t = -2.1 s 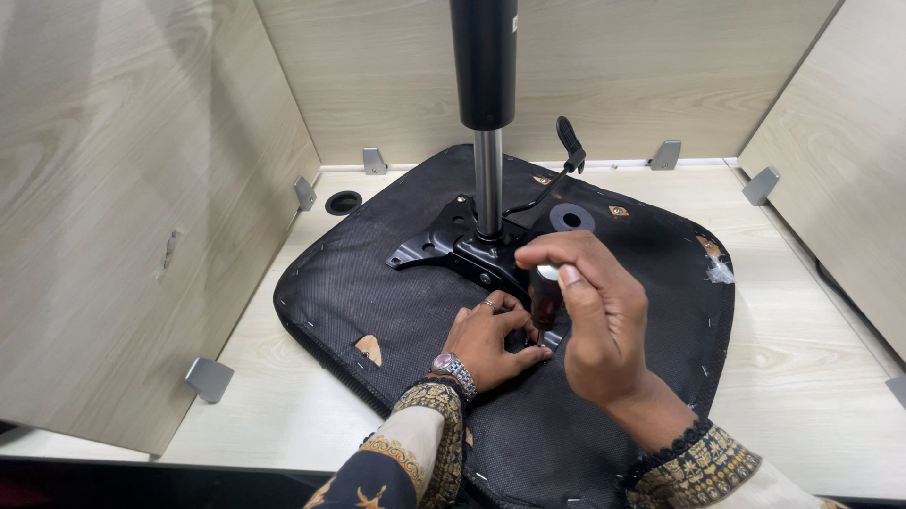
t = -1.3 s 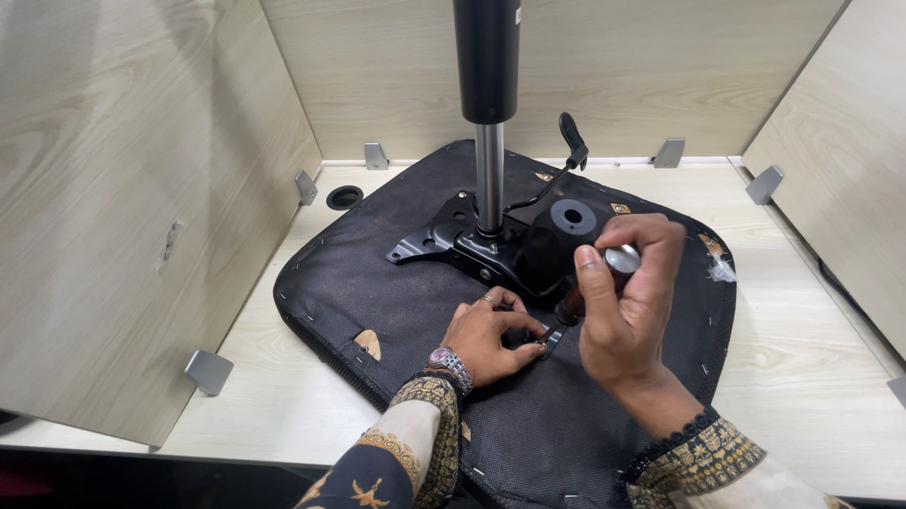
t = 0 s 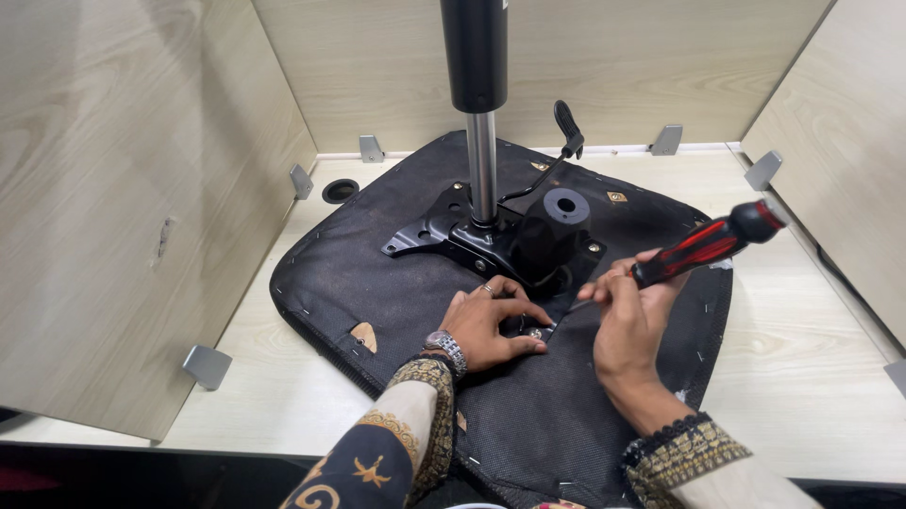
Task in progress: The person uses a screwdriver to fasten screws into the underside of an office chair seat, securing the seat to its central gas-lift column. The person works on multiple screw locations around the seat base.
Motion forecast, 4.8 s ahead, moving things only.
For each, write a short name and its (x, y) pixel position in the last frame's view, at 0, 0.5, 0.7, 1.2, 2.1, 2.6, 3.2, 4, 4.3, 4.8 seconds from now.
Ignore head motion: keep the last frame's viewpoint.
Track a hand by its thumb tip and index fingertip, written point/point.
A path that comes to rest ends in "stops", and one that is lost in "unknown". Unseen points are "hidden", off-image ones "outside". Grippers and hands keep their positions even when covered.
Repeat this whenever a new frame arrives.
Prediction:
red and black screwdriver: (665, 264) (605, 268) (600, 265) (589, 270) stops
left hand: (543, 352)/(538, 328) (545, 346)/(533, 332) (548, 351)/(524, 331) (545, 344)/(532, 329) (538, 343)/(538, 325) (536, 346)/(540, 327) (538, 357)/(527, 319) (538, 359)/(527, 311) stops
right hand: (617, 272)/(644, 254) (588, 282)/(617, 269) (580, 287)/(604, 265) (561, 296)/(582, 272) (550, 311)/(546, 306) (554, 322)/(545, 305) (530, 337)/(537, 326) (531, 338)/(534, 312) (534, 334)/(541, 310) (536, 335)/(542, 309)

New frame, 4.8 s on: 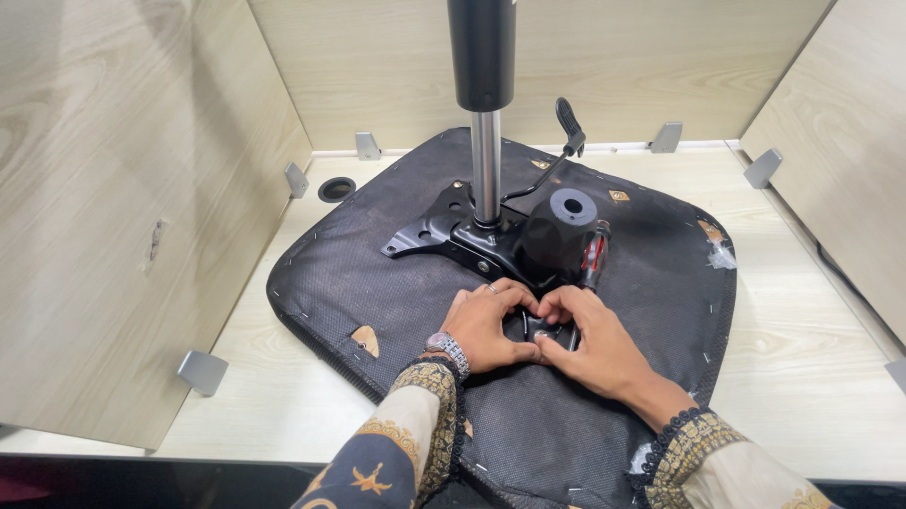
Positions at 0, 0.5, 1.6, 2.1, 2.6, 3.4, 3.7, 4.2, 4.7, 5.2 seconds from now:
left hand: (539, 356)/(533, 313) (540, 357)/(534, 314) (543, 355)/(534, 316) (542, 354)/(531, 326) (531, 348)/(531, 318) (527, 341)/(527, 312) stops
right hand: (539, 338)/(544, 312) (536, 337)/(545, 313) (541, 346)/(537, 321) (541, 348)/(538, 335) (536, 349)/(537, 333) (544, 350)/(533, 316) stops

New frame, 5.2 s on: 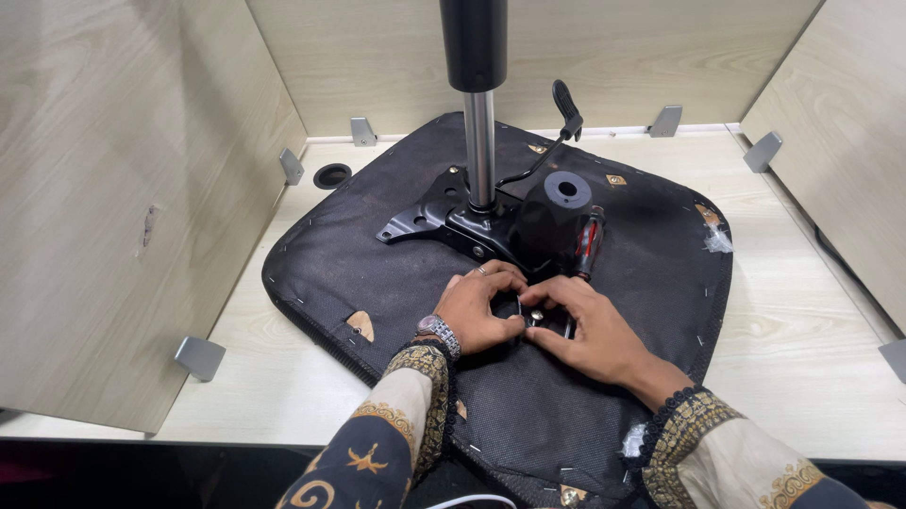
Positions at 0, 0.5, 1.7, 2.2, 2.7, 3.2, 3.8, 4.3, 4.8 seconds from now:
small metal screw: (537, 315) (535, 314) (511, 291) (345, 238) (250, 237) (264, 245) hidden hidden hidden
left hand: (522, 325)/(521, 295) (523, 326)/(521, 301) (503, 303)/(506, 288) (339, 249)/(348, 240) (250, 244)/(254, 240) (263, 250)/(270, 245) (275, 260)/(281, 257) (275, 267)/(281, 260) (277, 268)/(280, 259)
right hand: (532, 331)/(527, 303) (536, 325)/(529, 307) (505, 298)/(512, 289) (344, 246)/(351, 239) (244, 238)/(248, 231) (259, 242)/(268, 239) (271, 248)/(277, 251) (268, 244)/(278, 254) (263, 245)/(276, 249)

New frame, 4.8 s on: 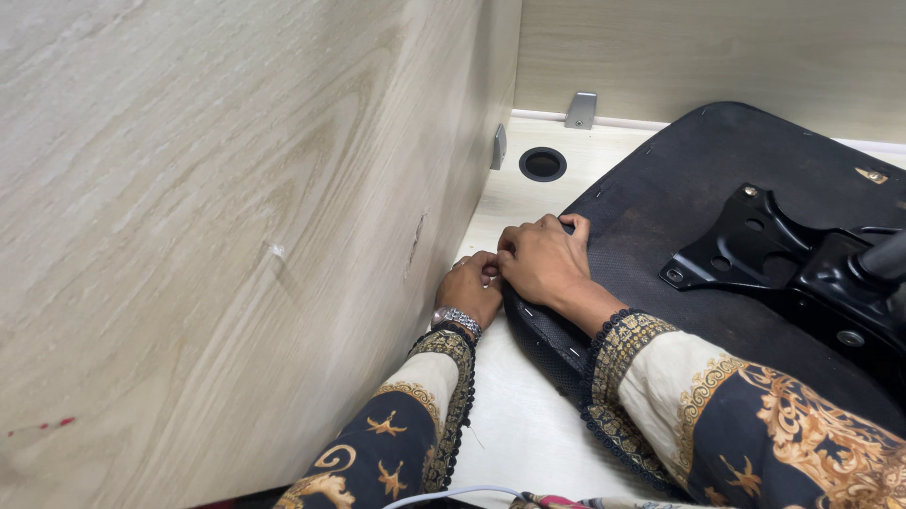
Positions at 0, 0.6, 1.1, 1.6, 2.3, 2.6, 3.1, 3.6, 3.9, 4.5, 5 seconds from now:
black office chair seat with gas-lift column: (824, 332) (824, 332) (824, 332) (824, 332) (824, 332) (824, 332) (809, 345) (789, 336) (779, 330) stops
left hand: (499, 277)/(497, 265) (577, 254)/(575, 235) (824, 332)/(816, 301) outside outside outside outside outside outside outside outside
right hand: (506, 254)/(507, 258) (581, 246)/(590, 233) (856, 339)/(851, 309) outside outside outside outside outside outside outside outside

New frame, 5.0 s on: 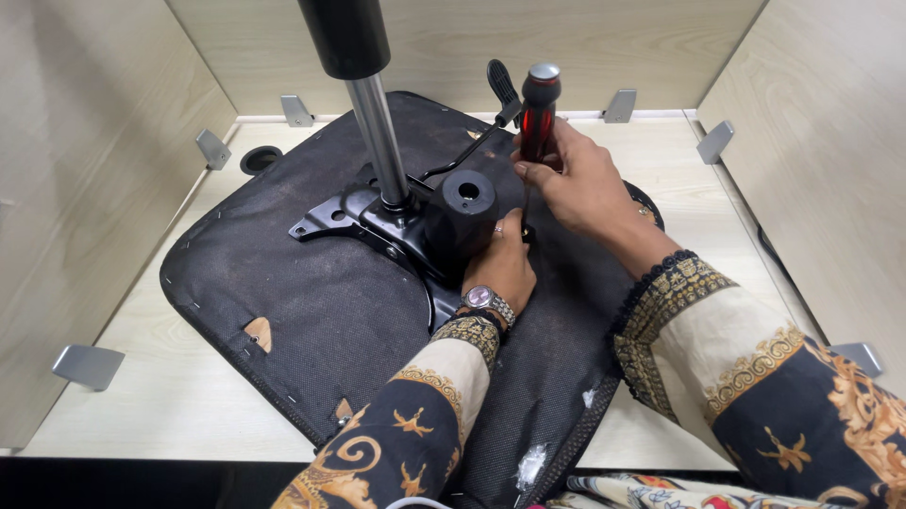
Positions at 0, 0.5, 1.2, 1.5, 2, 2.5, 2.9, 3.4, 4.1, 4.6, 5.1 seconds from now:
red and black screwdriver: (534, 139) (557, 147) (556, 158) (557, 154) (555, 154) (556, 149) (575, 147) (587, 157) (585, 150) stops
right hand: (521, 169)/(527, 143) (528, 141)/(562, 134) (564, 113)/(598, 95) (586, 96)/(607, 65) (589, 87)/(588, 67) (592, 92)/(582, 74) (605, 88)/(584, 66) (578, 104)/(558, 75) (563, 97)/(561, 70) (585, 89)/(574, 67) (600, 97)/(579, 71)

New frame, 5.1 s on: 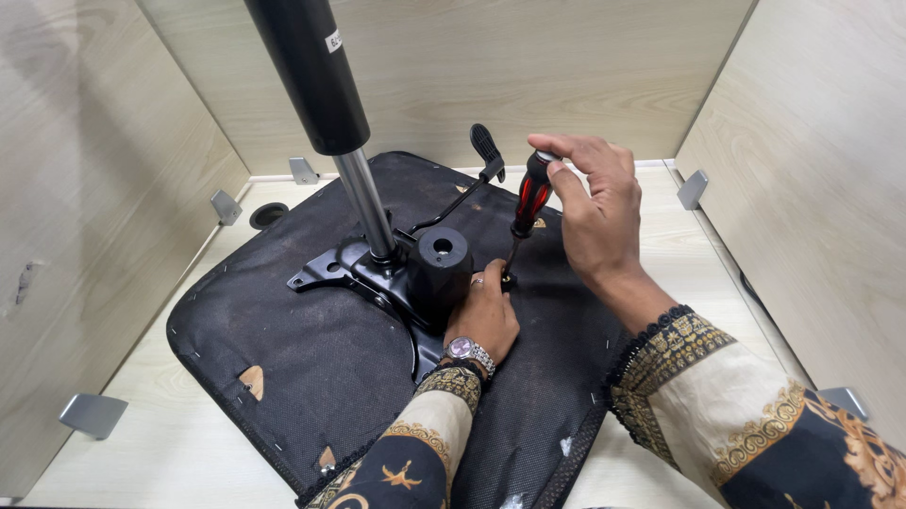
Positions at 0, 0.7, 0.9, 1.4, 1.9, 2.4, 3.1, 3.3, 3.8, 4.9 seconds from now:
right hand: (552, 164)/(535, 143) (524, 175)/(526, 152) (551, 169)/(526, 158) (543, 153)/(533, 139) (532, 158)/(521, 149) (532, 159)/(516, 148) (518, 174)/(512, 154) (539, 169)/(514, 163) (536, 165)/(531, 141) (520, 185)/(513, 145)

